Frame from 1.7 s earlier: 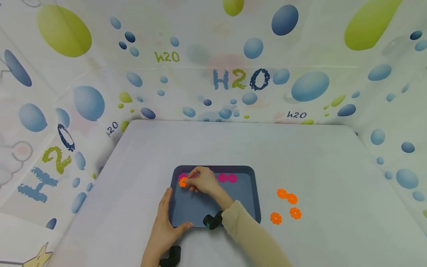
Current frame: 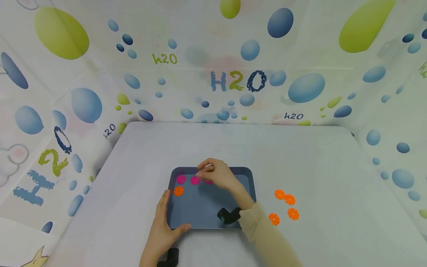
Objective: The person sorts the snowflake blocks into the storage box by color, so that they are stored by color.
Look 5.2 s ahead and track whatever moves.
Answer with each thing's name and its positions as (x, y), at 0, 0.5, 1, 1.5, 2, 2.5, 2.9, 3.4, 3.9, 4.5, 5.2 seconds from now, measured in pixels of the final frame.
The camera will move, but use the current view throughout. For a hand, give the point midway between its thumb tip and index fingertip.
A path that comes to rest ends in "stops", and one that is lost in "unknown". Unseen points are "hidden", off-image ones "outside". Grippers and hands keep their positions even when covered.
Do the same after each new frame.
orange snowflake block: (280, 194) (280, 194) (280, 194) (280, 194) (280, 194) (284, 195) (281, 196) (262, 178) (246, 162) (216, 166) (193, 186)
right hand: (193, 172) (229, 162) (254, 173) (273, 185) (275, 190) (280, 195) (278, 196) (258, 176) (241, 159) (213, 163) (193, 185)

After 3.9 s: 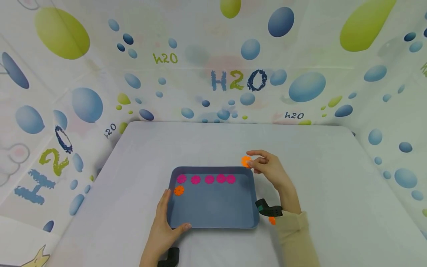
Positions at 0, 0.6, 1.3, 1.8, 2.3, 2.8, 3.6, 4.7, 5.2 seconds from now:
orange snowflake block: (247, 162) (217, 165) (193, 186) (194, 190) stops
right hand: (242, 158) (213, 162) (193, 185) (193, 189) (192, 189) (205, 173) (270, 177) (286, 195) (287, 201)

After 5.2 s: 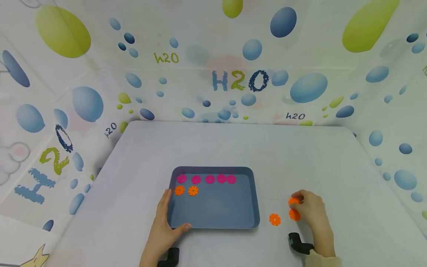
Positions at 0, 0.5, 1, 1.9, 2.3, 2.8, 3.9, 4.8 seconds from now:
orange snowflake block: (294, 202) (297, 203) (283, 197) (243, 169) (223, 172) (213, 179) (208, 191) (208, 192)
right hand: (288, 202) (288, 204) (275, 193) (238, 165) (219, 169) (208, 175) (206, 188) (228, 174)

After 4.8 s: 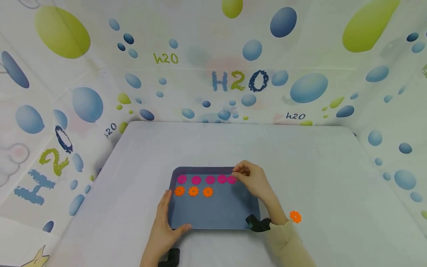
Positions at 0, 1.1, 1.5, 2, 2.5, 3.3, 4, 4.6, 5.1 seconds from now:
orange snowflake block: (275, 219) (275, 219) (275, 219) (275, 219) (278, 220) (276, 204) (250, 175) (231, 173) (223, 183)
right hand: (228, 174) (267, 205) (269, 213) (269, 214) (270, 220) (267, 200) (245, 171) (225, 170) (216, 179)

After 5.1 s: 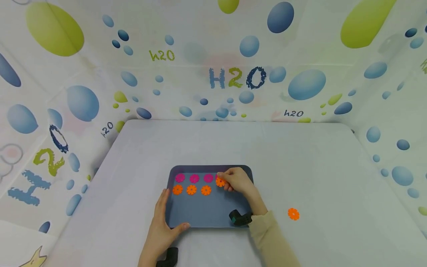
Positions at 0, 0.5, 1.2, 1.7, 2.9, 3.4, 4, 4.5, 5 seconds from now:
orange snowflake block: (221, 181) (218, 191) stops
orange snowflake block: (294, 214) (294, 214) (294, 214) (294, 214) (294, 214) (294, 214) (295, 213) (299, 213) (285, 197)
right hand: (215, 177) (215, 187) (218, 187) (221, 179) (271, 190) (287, 205) (288, 212) (291, 216) (276, 199)

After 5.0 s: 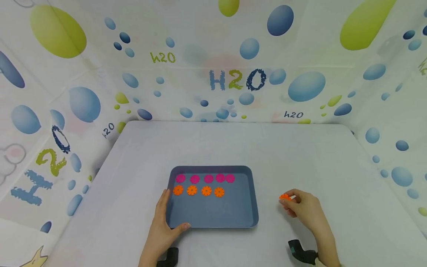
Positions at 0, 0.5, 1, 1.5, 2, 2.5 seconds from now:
orange snowflake block: (285, 197) (269, 179) (251, 169) (233, 182) (232, 189) (232, 191)
right hand: (275, 199) (263, 174) (245, 165) (227, 178) (226, 185) (228, 189)

